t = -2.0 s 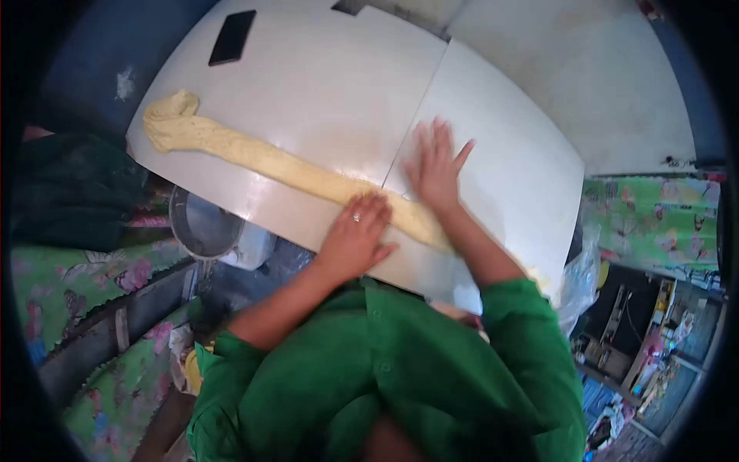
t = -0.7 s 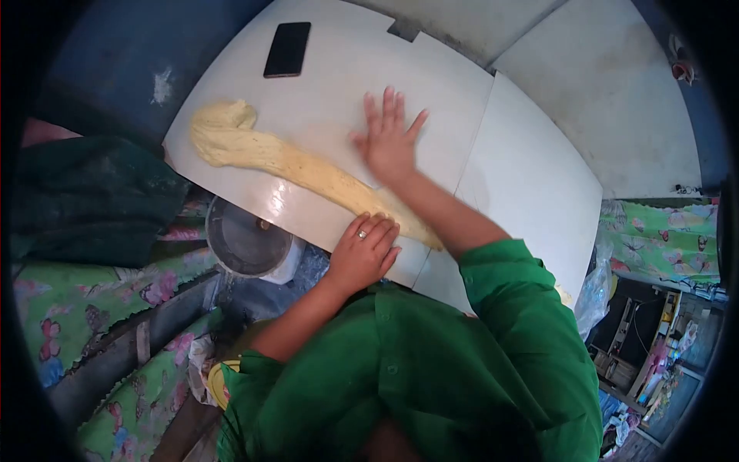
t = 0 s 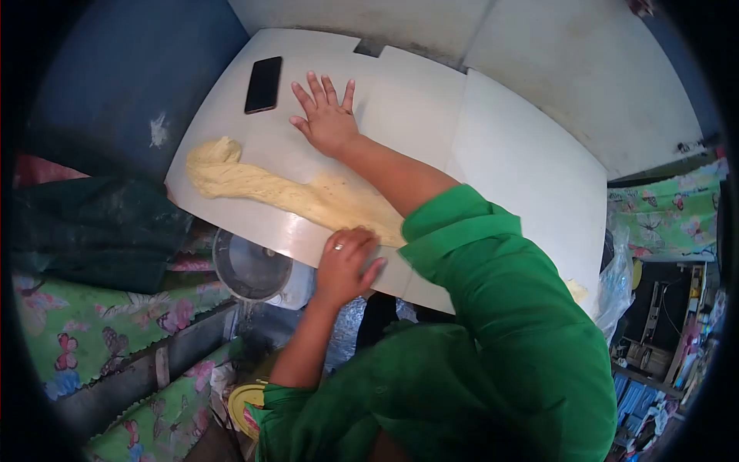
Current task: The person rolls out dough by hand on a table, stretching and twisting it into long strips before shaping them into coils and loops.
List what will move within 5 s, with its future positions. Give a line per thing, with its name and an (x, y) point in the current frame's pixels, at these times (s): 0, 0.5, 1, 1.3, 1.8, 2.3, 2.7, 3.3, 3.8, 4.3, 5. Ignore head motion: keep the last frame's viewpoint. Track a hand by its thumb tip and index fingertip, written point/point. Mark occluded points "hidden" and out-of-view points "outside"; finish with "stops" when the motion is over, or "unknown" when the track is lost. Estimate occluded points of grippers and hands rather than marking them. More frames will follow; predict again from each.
long strip of yellow dough: (329, 208) (498, 266) (511, 272) (516, 273) (511, 272) (500, 267) (497, 265) (492, 264) (477, 258) (476, 256) (461, 253)
left hand: (380, 263)/(375, 242) (544, 328)/(553, 315) (564, 307)/(568, 297) (570, 308)/(575, 301) (562, 305)/(569, 296) (556, 289)/(558, 278) (549, 284)/(548, 276) (542, 292)/(545, 279) (524, 304)/(526, 294) (514, 288)/(512, 276) (502, 281)/(501, 265)
right hand: (292, 121)/(296, 84) (608, 262)/(619, 239) (587, 250)/(599, 233) (581, 289)/(585, 280) (574, 299)/(570, 292) (566, 268)/(566, 259) (565, 249)/(564, 241) (553, 285)/(549, 274) (556, 290)/(553, 279) (541, 265)/(537, 246) (523, 270)/(517, 248)

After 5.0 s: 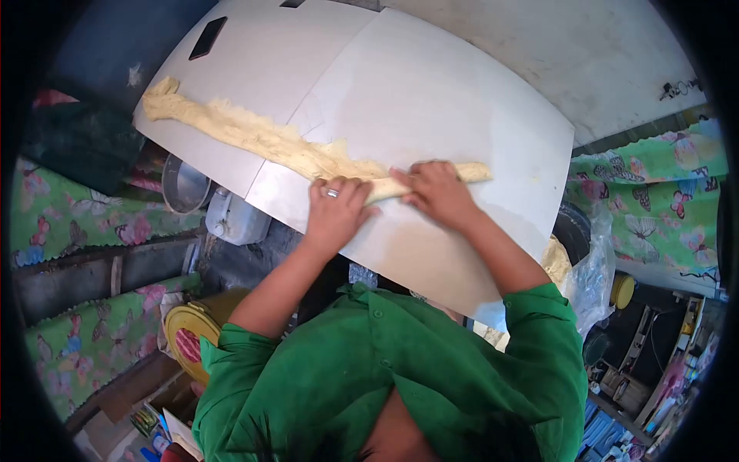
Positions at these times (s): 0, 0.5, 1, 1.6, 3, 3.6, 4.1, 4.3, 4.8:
long strip of yellow dough: (312, 162) (299, 157) (298, 157) (270, 141) (240, 129) (230, 121) (225, 120) (225, 114) (226, 124)
left hand: (372, 208)/(367, 186) (326, 176)/(319, 160) (319, 172)/(310, 159) (296, 141)/(297, 128) (261, 153)/(257, 140) (249, 146)/(244, 128) (233, 148)/(231, 130) (226, 124)/(219, 111) (215, 141)/(210, 134)
right hand: (405, 202)/(397, 172) (389, 138)/(386, 117) (389, 138)/(389, 128) (357, 105)/(360, 89) (285, 147)/(274, 125) (264, 141)/(263, 121) (255, 137)/(249, 120) (279, 78)/(281, 64) (255, 132)/(252, 112)

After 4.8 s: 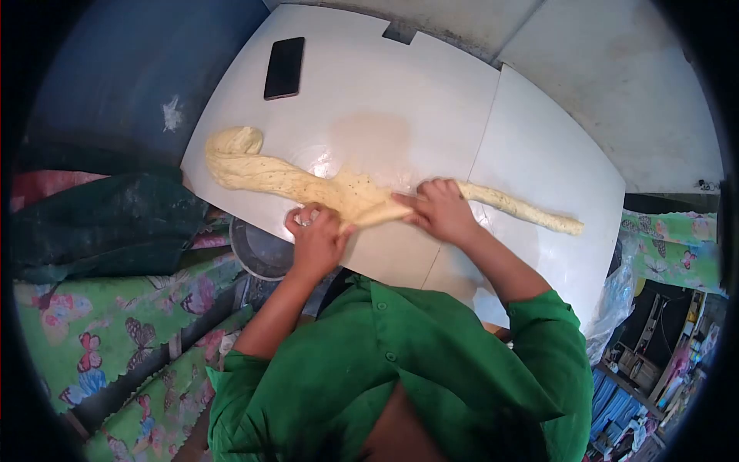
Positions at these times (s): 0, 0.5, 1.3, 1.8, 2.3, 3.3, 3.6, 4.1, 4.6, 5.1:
long strip of yellow dough: (364, 206) (377, 184) (389, 201) (343, 200) (410, 180) (559, 304) (490, 261) (423, 253) (310, 201) (444, 256)
left hand: (350, 225)/(339, 214) (339, 210)/(351, 193) (332, 224)/(347, 204) (225, 185)/(201, 170) (205, 138)/(198, 124) (489, 245)/(481, 221) (259, 158)/(185, 173) (301, 215)/(297, 166) (234, 172)/(236, 158) (233, 160)/(227, 139)
right hand: (409, 220)/(398, 194) (413, 123)/(428, 95) (515, 240)/(529, 211) (484, 217)/(511, 190) (465, 175)/(477, 157) (513, 303)/(530, 266) unknown

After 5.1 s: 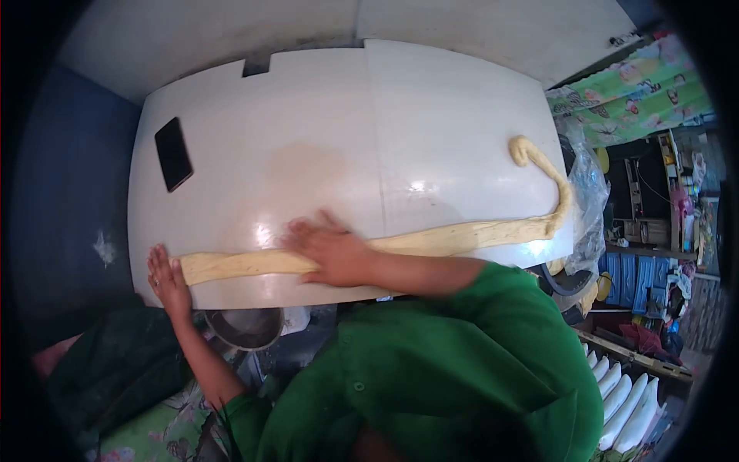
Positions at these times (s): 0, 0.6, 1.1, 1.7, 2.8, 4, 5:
long strip of yellow dough: (398, 246) (481, 235) (487, 231) (471, 235) (410, 247) (345, 260) (278, 265)
left hand: (174, 262)/(159, 245) (527, 266)/(525, 236) (542, 261)/(540, 241) (515, 250)/(508, 233) (456, 275)/(447, 248) (358, 284)/(338, 262) (267, 288)/(253, 273)
right hand: (303, 281)/(284, 239) (552, 189)/(536, 167) (509, 191)/(512, 160) (474, 190)/(479, 157) (400, 191)/(405, 151) (302, 191)/(296, 154) (223, 208)/(211, 175)

